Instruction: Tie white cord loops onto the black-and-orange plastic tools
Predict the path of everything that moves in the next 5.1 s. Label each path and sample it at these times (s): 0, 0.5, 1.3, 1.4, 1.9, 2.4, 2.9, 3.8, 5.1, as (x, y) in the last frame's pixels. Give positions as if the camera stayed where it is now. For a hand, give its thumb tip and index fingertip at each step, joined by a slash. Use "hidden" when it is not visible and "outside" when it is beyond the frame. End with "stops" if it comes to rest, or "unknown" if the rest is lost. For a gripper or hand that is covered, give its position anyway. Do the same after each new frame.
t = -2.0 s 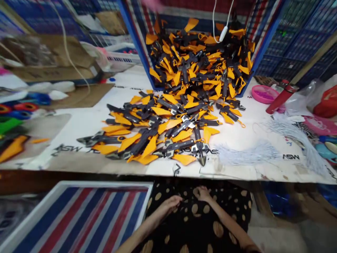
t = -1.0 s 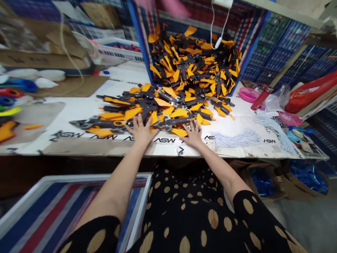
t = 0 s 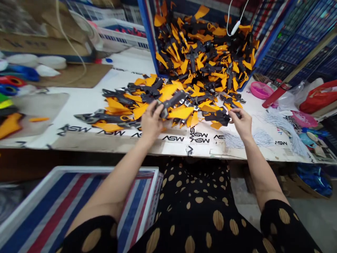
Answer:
black-and-orange plastic toy plane: (217, 117) (200, 131) (206, 134) (207, 137) (205, 139) (205, 139) (205, 140) (205, 139) (204, 136)
white cord: hidden hidden (220, 146) (221, 146) (211, 159) (207, 162) (206, 160) (203, 160) (189, 161)
left hand: (161, 118)/(162, 106) (166, 115)/(163, 109) (201, 147)/(193, 148) (201, 154)/(193, 155) (202, 162)/(200, 162) (204, 164)/(203, 163) (202, 163)/(201, 162) (202, 163)/(201, 162) (187, 160)/(189, 164)
right hand: (229, 112)/(229, 111) (209, 119)/(210, 115) (227, 147)/(226, 148) (225, 147)/(224, 148) (215, 161)/(211, 160) (210, 164)/(205, 161) (208, 162)/(204, 160) (204, 162)/(201, 161) (192, 161)/(189, 161)

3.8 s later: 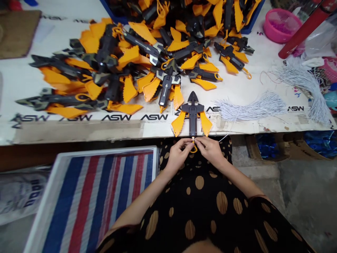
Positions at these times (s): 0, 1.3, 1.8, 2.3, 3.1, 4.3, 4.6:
white cord: (195, 139) (174, 143) (179, 134) (178, 133) (167, 144) (178, 144) (180, 141)
left hand: (193, 144)/(193, 141) (171, 142)/(175, 146) (177, 135)/(179, 133) (178, 137)/(178, 140) (159, 143)/(165, 143) (176, 146)/(176, 148) (177, 145)/(178, 147)
right hand: (196, 142)/(192, 141) (177, 144)/(174, 143) (181, 133)/(183, 133) (179, 139)/(177, 131) (167, 149)/(168, 147) (173, 149)/(177, 149) (181, 146)/(182, 147)

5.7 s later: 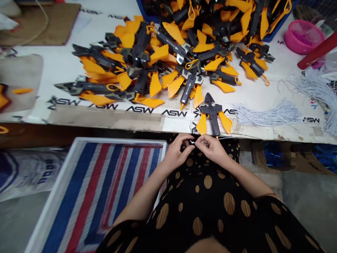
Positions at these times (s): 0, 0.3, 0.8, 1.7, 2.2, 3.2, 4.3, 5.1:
black-and-orange plastic toy plane: (212, 113) (212, 113) (213, 114) (211, 115) (211, 114) (211, 115) (217, 116) (220, 117)
white cord: (193, 143) (194, 145) (219, 138) (201, 157) (218, 152) (218, 147) (226, 138) (225, 140)
left hand: (193, 144)/(192, 140) (191, 145)/(191, 147) (214, 143)/(215, 135) (224, 138)/(223, 138) (220, 134)/(221, 137) (224, 135)/(223, 135) (225, 139)/(222, 141) (223, 144)/(221, 145)
right hand: (195, 143)/(196, 145) (196, 145)/(197, 147) (223, 141)/(220, 140) (205, 158)/(199, 157) (223, 152)/(218, 148) (226, 138)/(223, 133) (229, 141)/(227, 140) (227, 143)/(222, 144)

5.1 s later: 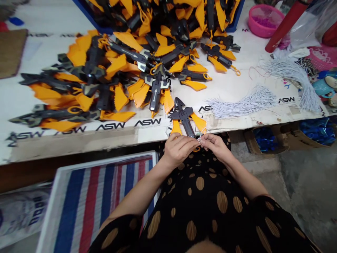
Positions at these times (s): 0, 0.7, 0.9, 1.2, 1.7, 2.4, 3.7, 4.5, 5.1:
black-and-orange plastic toy plane: (184, 117) (185, 117) (184, 117) (183, 118) (183, 117) (185, 119) (130, 188) stops
black-and-orange plastic toy plane: (156, 91) (156, 91) (156, 91) (156, 91) (156, 91) (156, 91) (156, 91) (172, 104) (189, 117)
white cord: (200, 138) (199, 139) (197, 139) (196, 141) (192, 144) (194, 143) hidden hidden hidden
white cord: hidden hidden hidden hidden hidden hidden (215, 119) (208, 128) (195, 140)
left hand: (198, 143)/(198, 144) (197, 144)/(195, 145) (193, 144)/(193, 145) (191, 145)/(193, 147) (188, 146)/(188, 147) (187, 145)/(187, 147) unknown
right hand: (199, 141)/(200, 143) (195, 145)/(198, 146) (196, 146)/(196, 146) (194, 147)/(195, 149) (191, 147)/(194, 148) (197, 148)/(199, 149) (221, 118)/(219, 117) (209, 127)/(209, 127) (198, 142)/(196, 142)

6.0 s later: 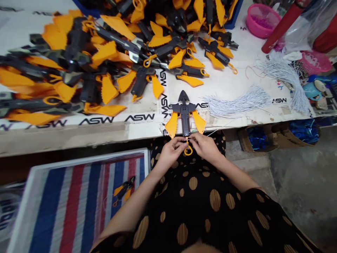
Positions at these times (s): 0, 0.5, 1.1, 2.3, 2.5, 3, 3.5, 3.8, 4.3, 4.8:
white cord: (190, 139) (184, 139) (171, 144) (176, 135) (175, 135) (161, 139) (168, 136) (170, 138) (169, 142) (173, 140)
left hand: (189, 144)/(186, 141) (182, 140)/(184, 142) (168, 144)/(172, 148) (174, 136)/(174, 134) (175, 136)/(175, 134) (148, 144)/(147, 148) (165, 139)/(168, 138) (168, 143)/(171, 141) (170, 142)/(169, 146) (170, 141)/(172, 142)
right hand: (190, 141)/(187, 140) (189, 141)/(185, 137) (173, 145)/(170, 145) (179, 135)/(180, 135) (175, 135)/(178, 135) (178, 136)/(176, 132) (167, 141)/(169, 139) (168, 141)/(172, 140) (171, 143)/(171, 145) (174, 142)/(175, 143)

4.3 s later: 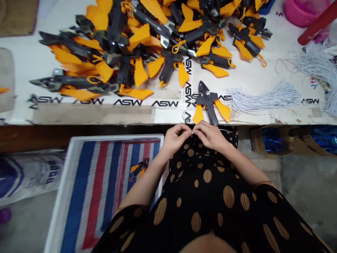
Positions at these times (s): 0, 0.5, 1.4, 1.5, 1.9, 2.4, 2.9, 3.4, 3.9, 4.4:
black-and-orange plastic toy plane: (207, 102) (207, 102) (207, 102) (207, 102) (207, 102) (210, 103) (203, 101) (200, 100) (197, 99) (197, 100)
white cord: (192, 131) (195, 130) (194, 129) (193, 129) (194, 129) (197, 134) (218, 128) (212, 117) (210, 134) (211, 135)
left hand: (194, 131)/(191, 134) (193, 130)/(194, 132) (191, 130)/(191, 131) (192, 129)/(190, 131) (193, 130)/(195, 128) (190, 132)/(190, 128) (213, 125)/(213, 120) (217, 121)/(216, 117) (210, 116)/(211, 117) (218, 120)/(216, 115)
right hand: (195, 132)/(194, 134) (196, 131)/(196, 132) (195, 130)/(195, 131) (195, 130)/(196, 132) (196, 130)/(197, 132) (211, 132)/(207, 128) (226, 129)/(222, 128) (198, 143)/(192, 143) (221, 134)/(214, 127) (220, 120)/(217, 117)

